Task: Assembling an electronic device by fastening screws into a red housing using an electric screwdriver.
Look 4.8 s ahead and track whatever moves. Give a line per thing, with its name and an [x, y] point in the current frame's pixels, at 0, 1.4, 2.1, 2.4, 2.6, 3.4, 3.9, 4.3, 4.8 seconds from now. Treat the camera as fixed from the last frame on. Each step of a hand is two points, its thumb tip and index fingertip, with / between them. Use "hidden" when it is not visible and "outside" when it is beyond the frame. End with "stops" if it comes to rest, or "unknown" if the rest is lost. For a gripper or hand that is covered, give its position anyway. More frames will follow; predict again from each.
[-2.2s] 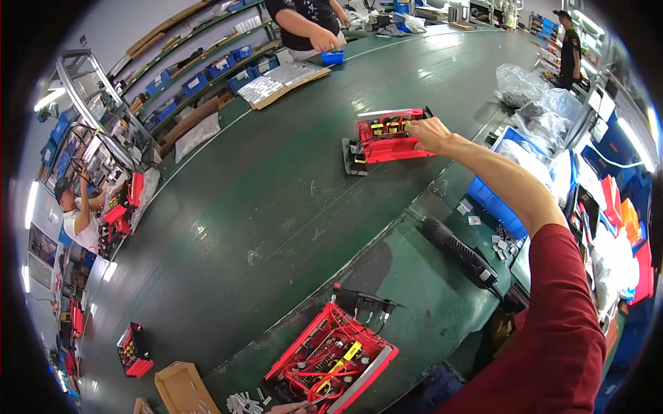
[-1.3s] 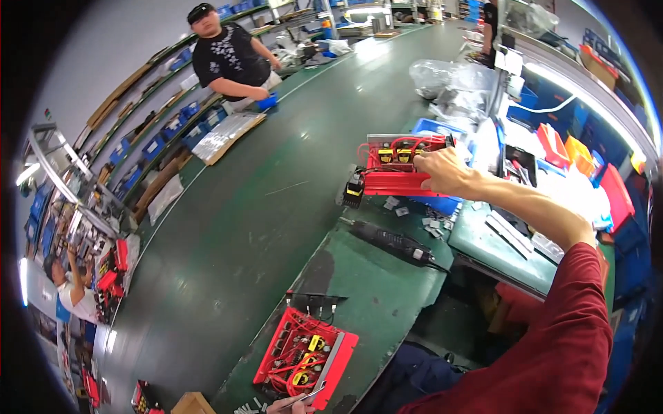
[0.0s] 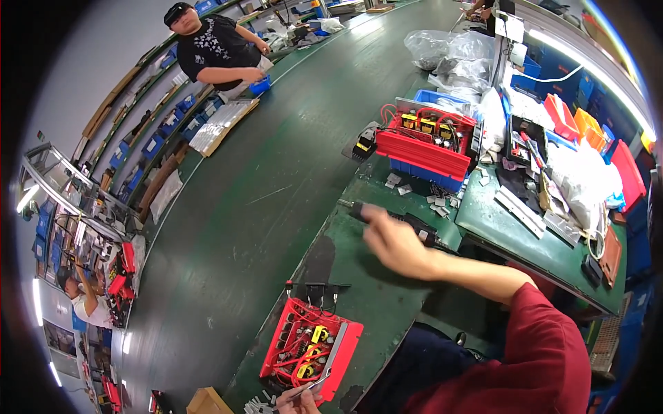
black electric screwdriver: [399, 223] [399, 223] [399, 223] [384, 222] [392, 231] [392, 194] [421, 322] [390, 354] [403, 367]
metal tweezers: [307, 388] [309, 386] [327, 365] [315, 364] [321, 360] [313, 353] [308, 360] [308, 360] [300, 365]
left hand: [300, 391]/[298, 390] [312, 378]/[306, 377] [329, 361]/[321, 359] [320, 358]/[315, 357] [325, 357]/[320, 356] [321, 351]/[317, 350] [317, 356]/[316, 354] [319, 356]/[316, 355] [310, 356]/[306, 355]
right hand: [369, 233]/[366, 216] [386, 273]/[381, 280] [397, 266]/[384, 268] [413, 244]/[408, 216] [415, 254]/[407, 221] [388, 211]/[394, 222] [426, 356]/[429, 336] [405, 384]/[397, 353] [423, 391]/[414, 367]

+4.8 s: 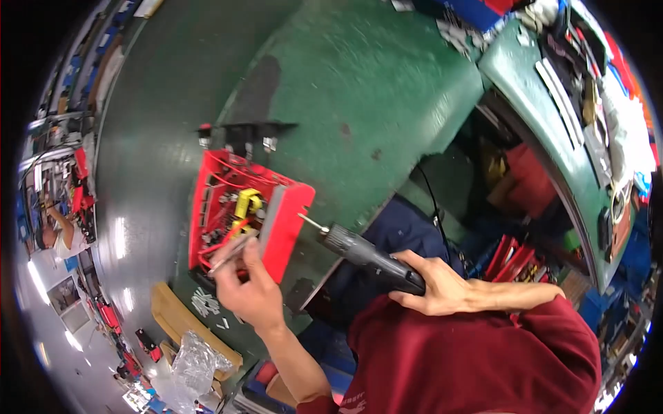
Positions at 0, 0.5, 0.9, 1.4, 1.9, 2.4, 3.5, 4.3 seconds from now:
black electric screwdriver: [373, 261] [360, 261] [369, 268] [385, 261] [404, 263] [384, 272] [370, 266] [376, 273]
metal tweezers: [232, 255] [225, 259] [230, 263] [259, 263] [267, 275] hidden hidden hidden
left hand: [244, 241]/[240, 239] [237, 247]/[225, 245] [244, 250]/[233, 247] [271, 249]/[251, 247] [281, 256]/[259, 251] [223, 280]/[224, 266] [275, 251]/[265, 238] [283, 254]/[267, 241]
right hand: [394, 299]/[388, 261] [397, 276]/[383, 260] [396, 255]/[385, 294] [420, 261]/[405, 279] [437, 235]/[417, 303] [413, 300]/[404, 295] [393, 296]/[396, 294] [411, 283]/[381, 317]

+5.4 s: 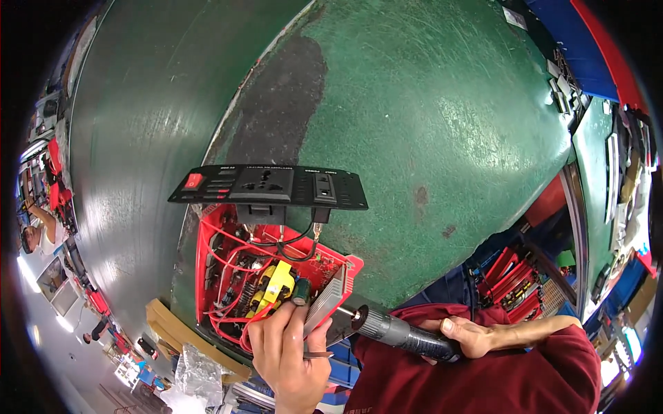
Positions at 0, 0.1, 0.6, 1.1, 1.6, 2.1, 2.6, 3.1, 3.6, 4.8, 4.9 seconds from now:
red inverter housing with exposed wiring: [271, 279] [272, 280] [269, 279] [268, 281] [268, 266] [261, 276] stops
black electric screwdriver: [404, 334] [404, 334] [403, 334] [403, 333] [414, 319] [478, 87] stops
metal tweezers: [316, 355] [316, 356] [315, 358] [317, 359] [326, 347] [253, 364] [266, 351] [261, 374] [263, 373] [238, 347] [239, 349]
left hand: [322, 321]/[299, 310] [321, 323]/[298, 311] [319, 323]/[296, 309] [321, 326]/[297, 312] [325, 315]/[304, 300] [243, 353]/[225, 345] [251, 340]/[231, 327] [241, 381]/[244, 352] [255, 380]/[251, 363] [233, 358]/[226, 342] [234, 361]/[227, 344]
right hand: [442, 321]/[412, 348] [443, 320]/[410, 348] [440, 321]/[405, 341] [435, 332]/[405, 328] [451, 315]/[420, 321] [460, 181]/[448, 140] [373, 221]/[303, 206] [262, 313]/[224, 317] [235, 337]/[229, 339] [279, 380]/[271, 374] [288, 376]/[277, 372]

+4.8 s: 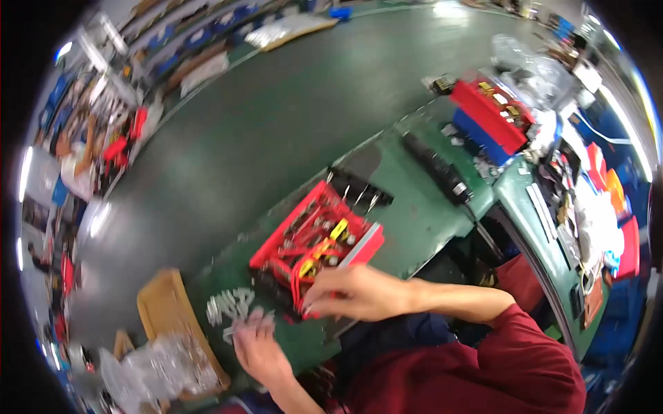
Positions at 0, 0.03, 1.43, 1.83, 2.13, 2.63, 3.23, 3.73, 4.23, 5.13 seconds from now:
black electric screwdriver: [437, 169] [437, 169] [447, 198] [385, 329] [368, 334] [374, 333] [384, 332] [404, 333] [396, 335] [398, 342]
metal tweezers: [249, 326] [255, 320] [296, 314] [279, 301] [277, 298] [275, 296] [299, 309] [303, 324] [303, 322] [336, 318]
left hand: [238, 332]/[238, 320] [245, 327]/[244, 313] [307, 307]/[299, 303] [291, 294]/[288, 290] [288, 292]/[284, 287] [288, 290]/[284, 285] [307, 306]/[301, 298] [315, 312]/[304, 297] [314, 315]/[303, 307] [328, 315]/[320, 293]
right hand: [310, 310]/[302, 307] [321, 304]/[311, 301] [461, 228]/[468, 199] [406, 357]/[401, 333] [393, 360]/[384, 332] [398, 322]/[380, 344] [410, 327]/[396, 349] [426, 315]/[406, 366] [417, 348]/[401, 357] [416, 329]/[391, 370]

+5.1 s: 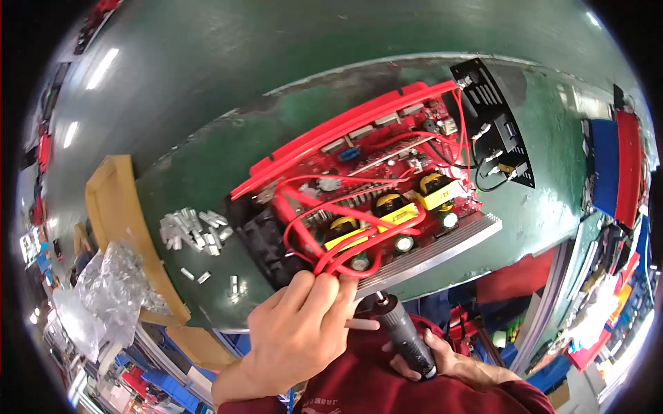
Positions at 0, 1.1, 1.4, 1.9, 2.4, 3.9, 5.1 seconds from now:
black electric screwdriver: [404, 335] [551, 175] [551, 175] [551, 175] [551, 175] [404, 307] [426, 318]
metal tweezers: [358, 324] [201, 291] [209, 293] [230, 298] [264, 305] [297, 245] [343, 288]
left hand: [344, 303]/[346, 275] [197, 286]/[186, 269] [181, 270]/[178, 260] [232, 317]/[226, 291] [286, 300]/[274, 274] [322, 237]/[309, 218] [358, 269]/[360, 264]
right hand: [430, 330]/[379, 352] [486, 253]/[486, 243] [402, 306]/[393, 309] [279, 363]/[254, 343] [399, 282]/[392, 266] [411, 333]/[407, 304] [450, 315]/[409, 332]

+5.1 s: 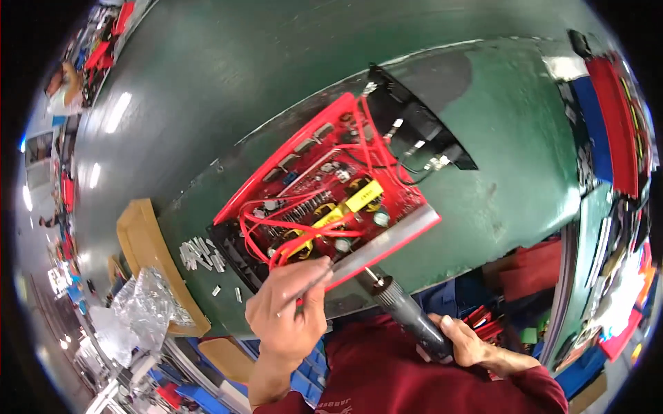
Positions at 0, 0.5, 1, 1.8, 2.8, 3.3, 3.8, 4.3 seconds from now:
red inverter housing with exposed wiring: [323, 202] [323, 202] [323, 202] [325, 191] [339, 221] [331, 222] [388, 206] [365, 165]
black electric screwdriver: [412, 319] [417, 320] [412, 321] [402, 320] [449, 318] [490, 267] [546, 169] [546, 169]
metal tweezers: [306, 288] [309, 313] [307, 313] [350, 306] [273, 198] [293, 135] [250, 224] [319, 314]
left hand: [323, 272]/[315, 266] [330, 279]/[320, 274] [330, 281]/[320, 278] [338, 287]/[337, 263] [294, 159]/[280, 163] [318, 116]/[323, 92] [265, 207]/[266, 214] [321, 292]/[331, 287]
right hand: [442, 315]/[407, 334] [460, 315]/[407, 340] [439, 346]/[410, 338] [435, 326]/[401, 341] [442, 358]/[439, 322] [466, 330]/[473, 292] [425, 322]/[449, 285] [474, 204]/[470, 193]

